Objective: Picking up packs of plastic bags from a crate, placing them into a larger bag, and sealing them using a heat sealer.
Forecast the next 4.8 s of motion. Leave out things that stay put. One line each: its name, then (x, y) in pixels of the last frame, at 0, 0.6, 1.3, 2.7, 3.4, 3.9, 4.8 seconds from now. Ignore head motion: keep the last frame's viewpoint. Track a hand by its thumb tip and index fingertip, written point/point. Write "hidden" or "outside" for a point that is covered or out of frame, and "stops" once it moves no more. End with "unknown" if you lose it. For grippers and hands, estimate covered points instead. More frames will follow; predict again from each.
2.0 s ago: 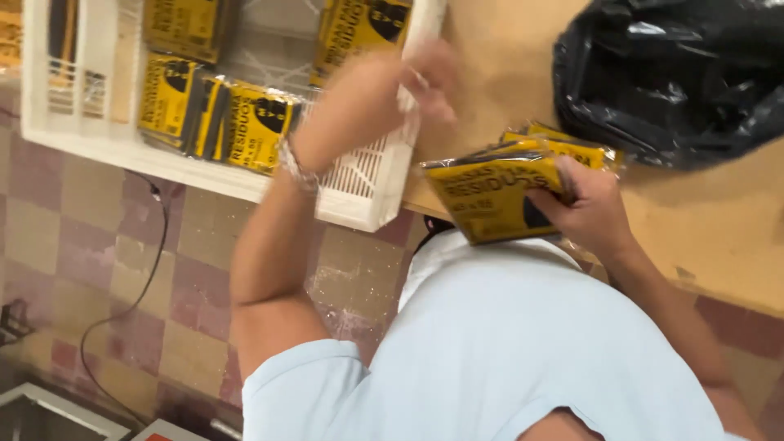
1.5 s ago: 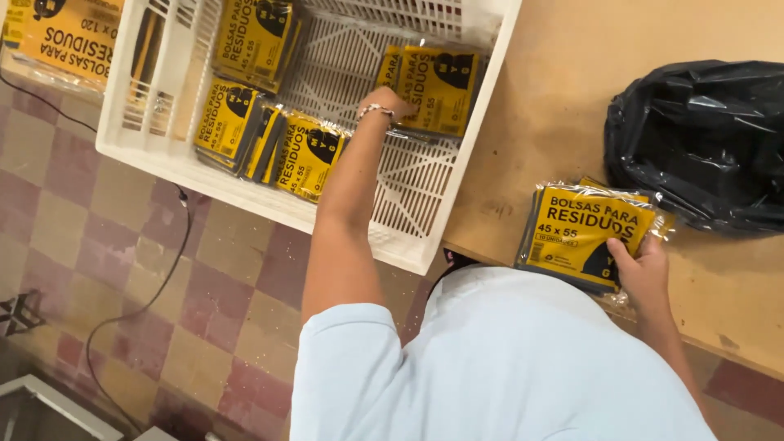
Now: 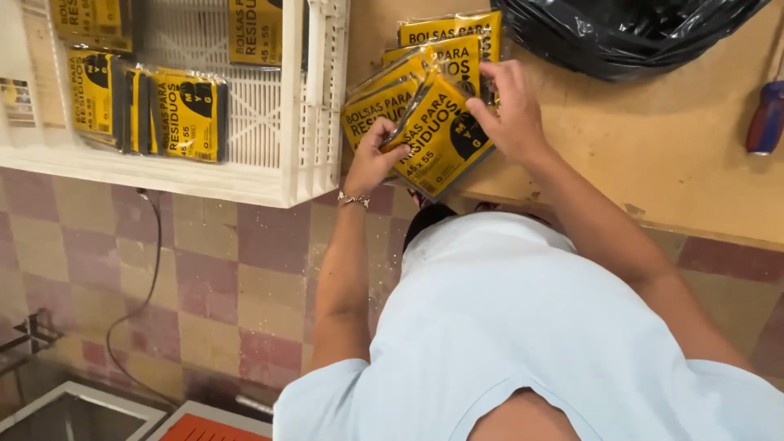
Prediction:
stack of yellow bag packs: (439, 129) (564, 142) (596, 134) (571, 129) (602, 133) (595, 128) (619, 131)
small bunch of yellow bag packs: (386, 108) (398, 99) (398, 99) (396, 121) (404, 90) (399, 90) (430, 82)
left hand: (409, 148)/(393, 144) (523, 138)/(516, 136) (399, 167)/(390, 135) (371, 137)/(340, 131) (560, 124)/(547, 107) (377, 115)/(348, 121) (565, 129)/(553, 112)
right hand: (472, 97)/(478, 68) (617, 139)/(613, 158) (649, 132)/(650, 152) (413, 116)/(428, 107) (638, 135)/(653, 129) (446, 101)/(463, 56) (639, 133)/(665, 113)

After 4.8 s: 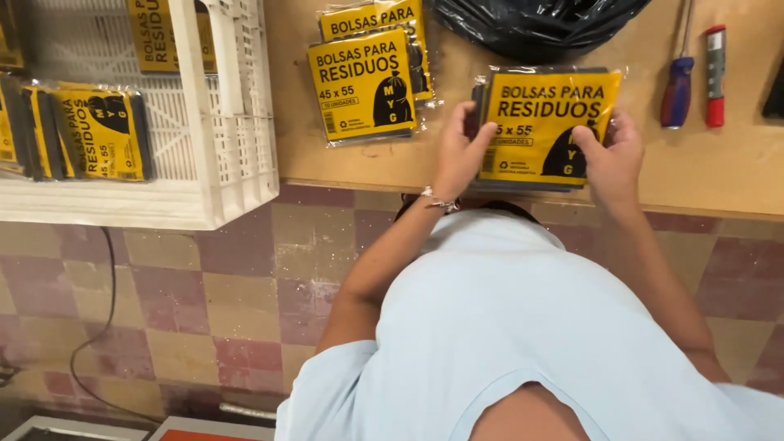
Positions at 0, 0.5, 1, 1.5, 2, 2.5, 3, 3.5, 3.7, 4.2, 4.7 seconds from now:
stack of yellow bag packs: (548, 127) (535, 130) (535, 130) (535, 130) (539, 136) (531, 130) (531, 130) (509, 133) (529, 134) (530, 143) (502, 123)
small bunch of yellow bag packs: (363, 86) (367, 80) (394, 75) (392, 60) hidden hidden hidden hidden hidden hidden hidden
left hand: (499, 127)/(486, 110) (370, 91)/(330, 85) (362, 86)/(354, 90) (365, 56)/(353, 48) (510, 129)/(493, 111) (375, 58)/(327, 61) (355, 89)/(324, 79) (480, 132)/(463, 106) (504, 133)/(485, 121) (534, 146)/(505, 123) (478, 148)/(461, 80)
right hand: (565, 130)/(587, 108) (525, 121)/(541, 101) (419, 84)/(428, 70) (417, 61)/(444, 24) (547, 138)/(576, 121) (479, 121)/(491, 83) (393, 111)/(405, 83) (544, 128)/(557, 128) (571, 135)/(583, 140) (554, 144)/(570, 135) (525, 145)/(554, 89)

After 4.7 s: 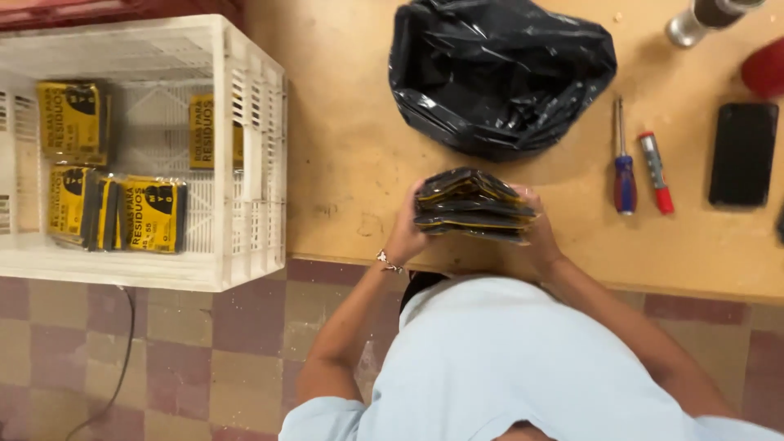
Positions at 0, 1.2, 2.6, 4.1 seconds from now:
black plastic bag: (496, 76) (496, 76) (496, 76) (478, 149)
stack of yellow bag packs: (475, 208) (419, 234) (440, 223) (440, 164)
left hand: (449, 228)/(429, 175) (422, 271)/(417, 240) (434, 224)/(411, 217) (381, 164)/(378, 156)
right hand: (490, 225)/(511, 181) (255, 277)/(233, 260) (423, 229)/(448, 233) (444, 163)/(451, 150)

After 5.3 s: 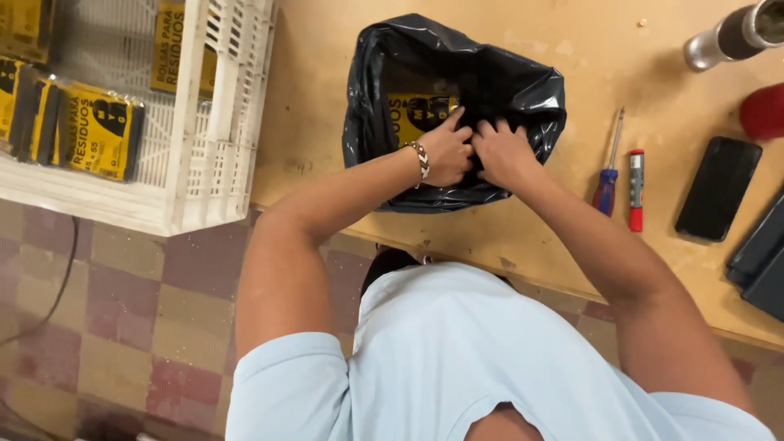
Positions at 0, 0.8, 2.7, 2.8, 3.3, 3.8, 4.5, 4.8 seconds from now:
black plastic bag: (453, 110) (513, 47) hidden hidden hidden hidden (510, 40) (510, 40)
thick bunch of yellow bag packs: (18, 108) (18, 108) (22, 70) (13, 72) outside outside (155, 114) (347, 194)
left hand: (463, 170)/(461, 162) (478, 92)/(481, 91) outside outside outside outside (80, 321)/(127, 287) (306, 279)/(329, 247)
right hand: (483, 176)/(478, 141) (546, 133)/(563, 115) outside/(50, 56) outside/(43, 67) (1, 102)/(35, 95) outside (173, 128)/(176, 111) (355, 192)/(364, 175)

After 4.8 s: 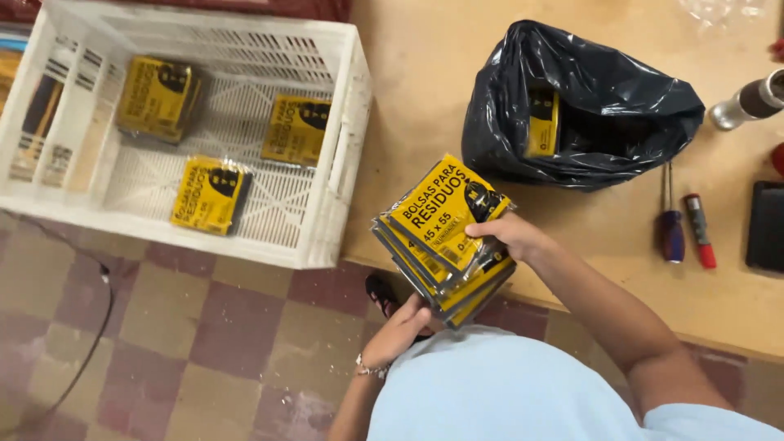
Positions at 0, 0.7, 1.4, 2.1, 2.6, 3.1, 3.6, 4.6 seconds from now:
thick bunch of yellow bag packs: (447, 235) (410, 209) (409, 197) (414, 208) (413, 206) (414, 206) (463, 211) (548, 243)
left hand: (427, 309)/(431, 286) (360, 344)/(359, 303) (334, 278)/(360, 266) (384, 220)/(370, 229) (391, 214)/(370, 222) (398, 209)/(373, 216) (435, 225)/(424, 217) (419, 230)/(401, 227)
right hand: (462, 229)/(461, 218) (411, 200)/(424, 169) (403, 154)/(408, 133) (424, 181)/(424, 164) (437, 193)/(433, 173) (439, 199)/(437, 175) (487, 206)/(490, 189) (538, 226)/(544, 219)

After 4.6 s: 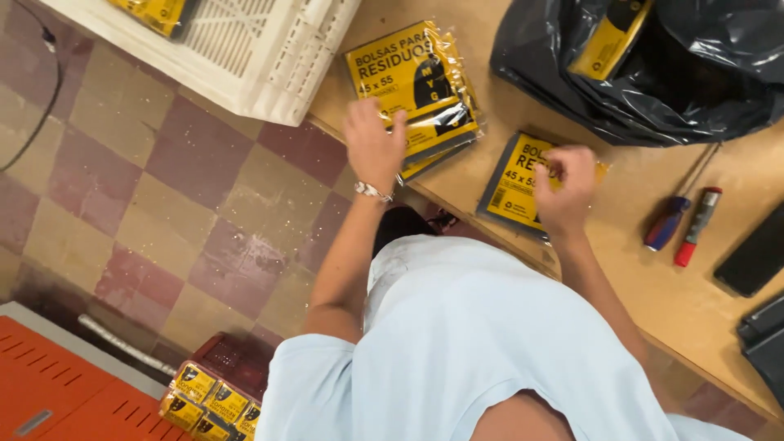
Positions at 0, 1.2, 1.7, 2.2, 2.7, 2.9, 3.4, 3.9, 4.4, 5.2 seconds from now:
thick bunch of yellow bag packs: (539, 186) (537, 200) (548, 188) (541, 182) (541, 182) (528, 163) (558, 189) (546, 185) stops
yellow bag pack: (153, 12) (153, 12) (153, 12) (153, 12) (153, 12) (153, 12) (153, 12) outside outside outside
left hand: (405, 116)/(385, 104) (459, 144)/(451, 131) (491, 163)/(473, 146) (391, 129)/(382, 126) (403, 122)/(383, 106) (484, 151)/(478, 135) (531, 175)/(505, 157) outside outside outside
right hand: (539, 163)/(548, 158) (519, 142)/(527, 132) (585, 188)/(599, 186) (453, 108)/(455, 96) (453, 124)/(468, 119) (556, 166)/(572, 159) (579, 195)/(611, 190) (520, 129)/(530, 121) (439, 98)/(437, 95) (396, 106)/(402, 106)

